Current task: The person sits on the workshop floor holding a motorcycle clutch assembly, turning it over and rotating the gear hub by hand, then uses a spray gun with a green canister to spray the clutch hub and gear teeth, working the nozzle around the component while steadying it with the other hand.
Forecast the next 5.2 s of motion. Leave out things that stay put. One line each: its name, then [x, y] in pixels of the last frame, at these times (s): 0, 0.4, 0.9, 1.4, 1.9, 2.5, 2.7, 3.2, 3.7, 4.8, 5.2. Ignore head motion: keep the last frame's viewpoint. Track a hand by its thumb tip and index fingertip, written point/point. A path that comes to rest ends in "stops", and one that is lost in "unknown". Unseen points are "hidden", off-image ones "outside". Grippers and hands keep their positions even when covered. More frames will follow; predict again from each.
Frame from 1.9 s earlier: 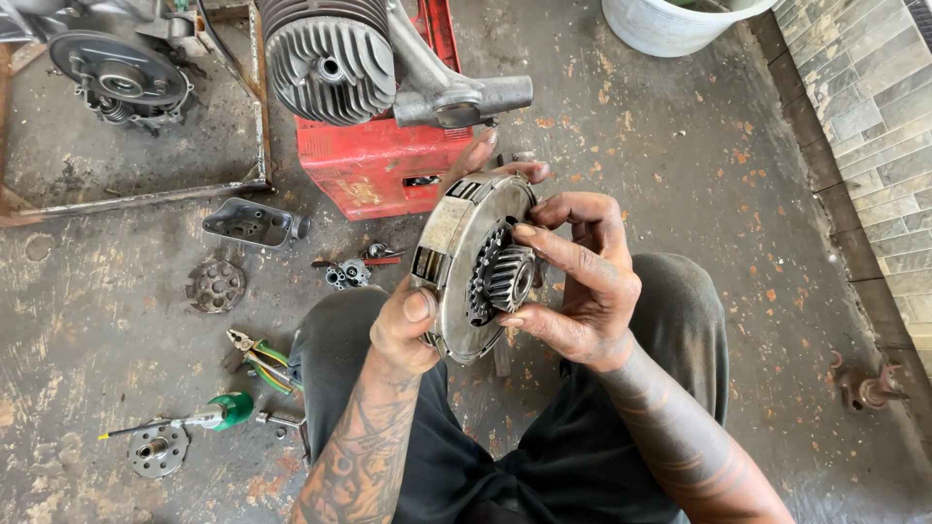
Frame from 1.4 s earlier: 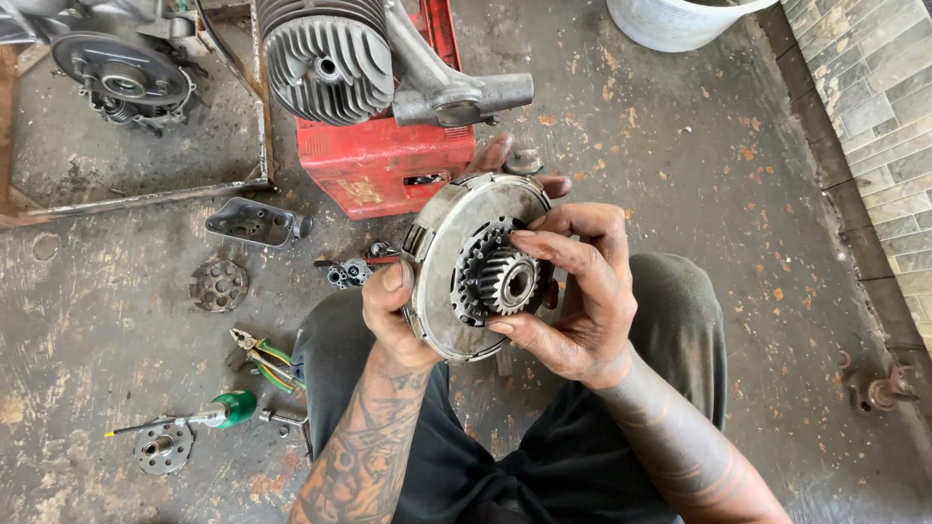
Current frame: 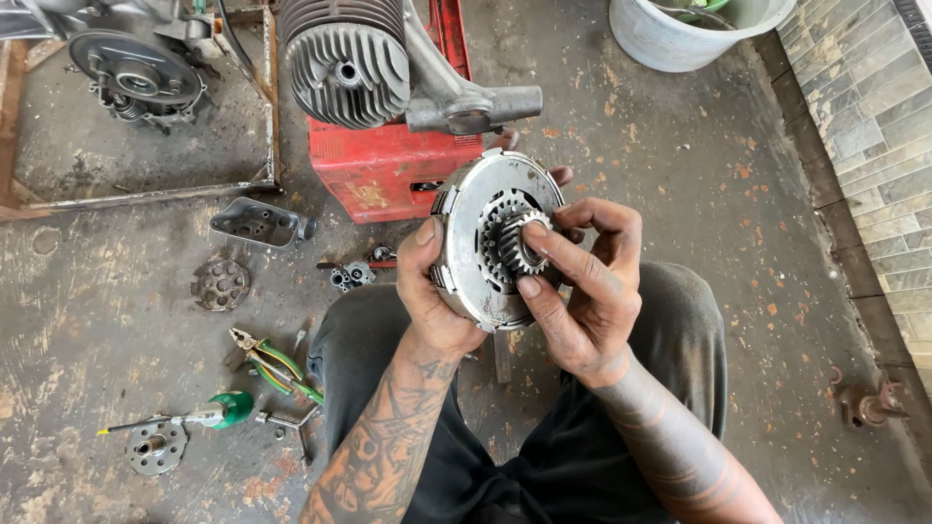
round metal clutch assembly with gear hub: [497, 240] [486, 236] [501, 249] [493, 252] [489, 251] [498, 260] [499, 263] [497, 268] [497, 278] [497, 282] [520, 242]
left hand: [426, 229]/[486, 186] [401, 222]/[476, 157] [422, 237]/[482, 198] [406, 245]/[462, 205] [401, 240]/[458, 197] [416, 250]/[476, 219] [413, 245]/[464, 232] [401, 239]/[463, 213] [404, 250]/[457, 238] [408, 253]/[466, 243] [513, 229]/[537, 208]
right hand: [521, 282]/[528, 231] [525, 285]/[522, 253] [536, 335]/[521, 264] [574, 325]/[539, 252] [555, 370]/[517, 295] [558, 357]/[536, 246] [552, 351]/[553, 248] [533, 322]/[556, 253] [525, 337]/[547, 274] [524, 345]/[546, 276] [519, 287]/[555, 223]

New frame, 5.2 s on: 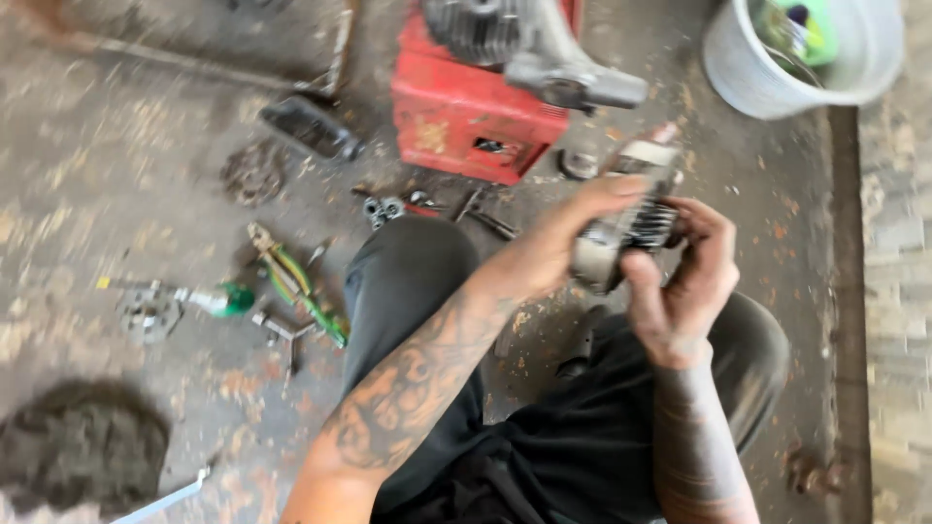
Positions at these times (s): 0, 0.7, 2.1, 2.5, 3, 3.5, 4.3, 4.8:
round metal clutch assembly with gear hub: [623, 218] [531, 186] [204, 249] [339, 168] [479, 276] [489, 262] [489, 237] [489, 237]
green oil spray can with yellow-tipped nozzle: [220, 301] [220, 301] [218, 305] [282, 237] [386, 262] [439, 271] [538, 269] [552, 253]
left hand: [615, 204]/[643, 190] [128, 383]/[124, 344] [219, 295]/[174, 278] [292, 231]/[255, 185] [413, 256]/[397, 219] [454, 275]/[452, 235] [510, 276]/[530, 236] [487, 236]/[496, 225]
right hand: [621, 261]/[670, 208] [531, 209]/[516, 167] [169, 265]/[155, 213] [321, 179]/[330, 131] [476, 281]/[487, 264] [486, 273]/[495, 249] [516, 287]/[530, 262] [541, 258]/[543, 236]

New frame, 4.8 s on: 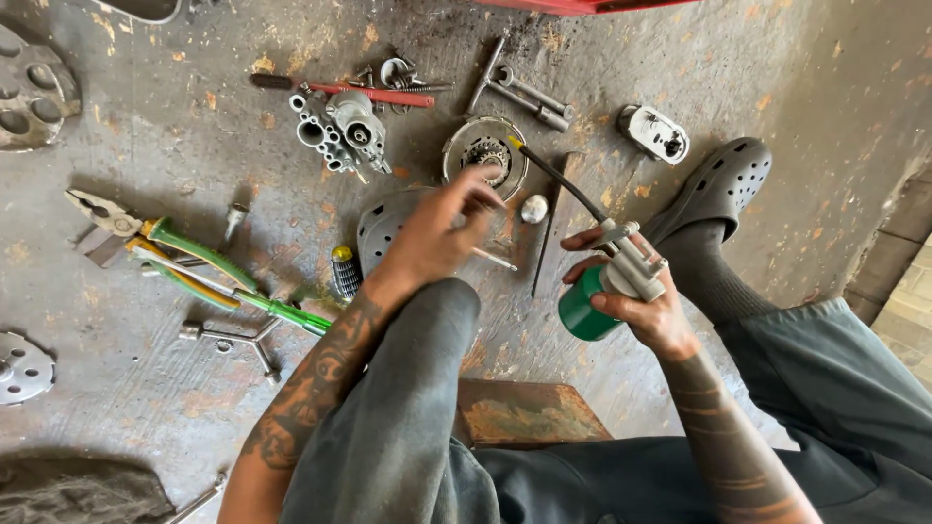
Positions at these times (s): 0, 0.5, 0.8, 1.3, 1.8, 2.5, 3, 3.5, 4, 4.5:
green oil spray can with yellow-tipped nozzle: [606, 288] [590, 287] [586, 279] [584, 280] stops
left hand: [490, 219]/[503, 175] [462, 193]/[464, 142] [461, 193]/[462, 149] [458, 192]/[459, 151] [452, 193]/[458, 154] stops
right hand: [589, 303]/[590, 224] [571, 290]/[562, 231] [569, 282]/[555, 223] [568, 283]/[555, 224] [564, 285]/[552, 220] [559, 283]/[548, 230] [558, 281]/[547, 230] [558, 280]/[548, 232] [554, 282]/[544, 236] [553, 278]/[545, 239]

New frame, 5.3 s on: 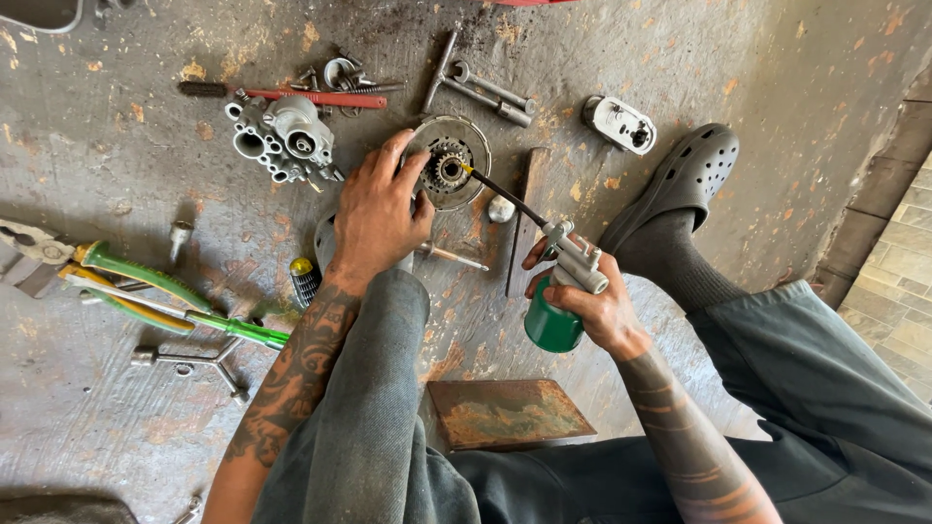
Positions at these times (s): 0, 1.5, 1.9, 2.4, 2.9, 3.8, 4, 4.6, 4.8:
green oil spray can with yellow-tipped nozzle: [561, 297] [558, 309] [556, 310] [554, 310] [551, 314] [549, 315] [548, 315] stops
right hand: [523, 297]/[527, 253] [528, 308]/[527, 273] [528, 309]/[531, 279] [526, 311]/[521, 273] [519, 316]/[516, 279] [521, 317]/[519, 282] [521, 318]/[519, 283] [516, 317]/[516, 286] [511, 319]/[512, 288]

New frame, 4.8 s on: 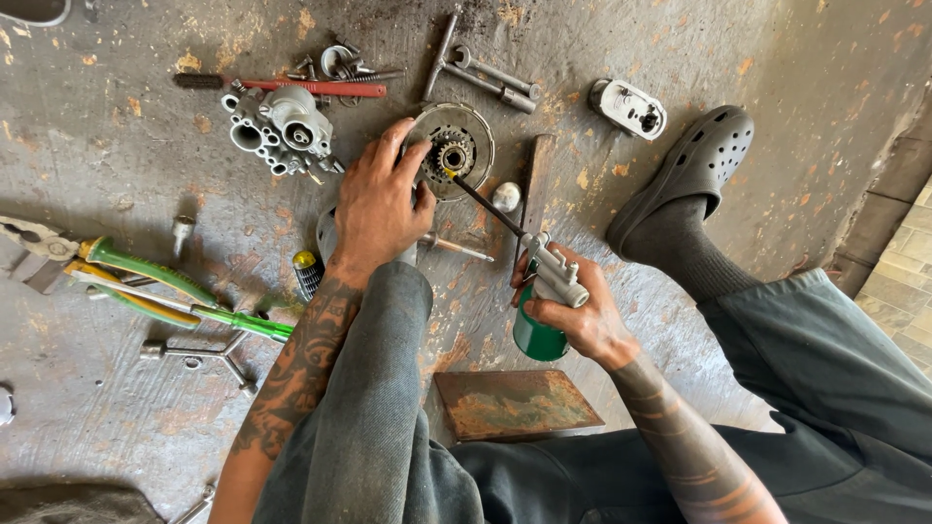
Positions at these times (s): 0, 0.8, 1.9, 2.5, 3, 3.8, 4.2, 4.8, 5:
green oil spray can with yellow-tipped nozzle: [546, 307] [543, 303] [550, 303] [562, 302] [545, 303] [522, 306] stops
left hand: [421, 189]/[426, 148] [421, 189]/[426, 149] [420, 189]/[423, 150] [411, 187]/[419, 155] [386, 181]/[401, 165] stops
right hand: [516, 312]/[516, 281] [512, 308]/[514, 280] [526, 306]/[520, 262] [546, 305]/[533, 248] [518, 300]/[521, 252] [495, 294]/[500, 252] [491, 294]/[496, 256] [489, 286]/[492, 252] [486, 290]/[486, 250]

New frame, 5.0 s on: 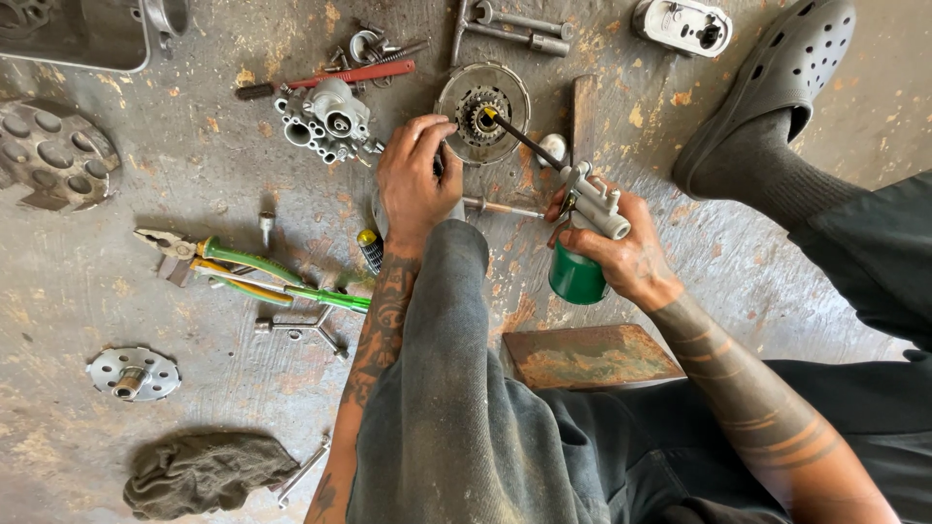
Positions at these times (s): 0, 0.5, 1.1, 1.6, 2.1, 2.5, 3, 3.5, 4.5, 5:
green oil spray can with yellow-tipped nozzle: [584, 250] [582, 252] [585, 252] [623, 254] [630, 262] [639, 270] [642, 274] [614, 264] [609, 249] [605, 256]
left hand: [446, 148]/[457, 134] [445, 146]/[455, 133] [448, 147]/[458, 132] [445, 146]/[457, 130] [446, 142]/[457, 127] [448, 145]/[453, 123] [448, 143]/[453, 121] [535, 200]/[515, 149] [522, 177]/[533, 162] [453, 139]/[440, 150]
right hand: [549, 241]/[547, 200] [552, 243]/[550, 209] [554, 242]/[551, 209] [639, 257]/[584, 172] [647, 259]/[593, 166] [651, 258]/[596, 173] [663, 251]/[599, 168] [612, 256]/[618, 137] [594, 254]/[659, 128] [594, 241]/[576, 188]

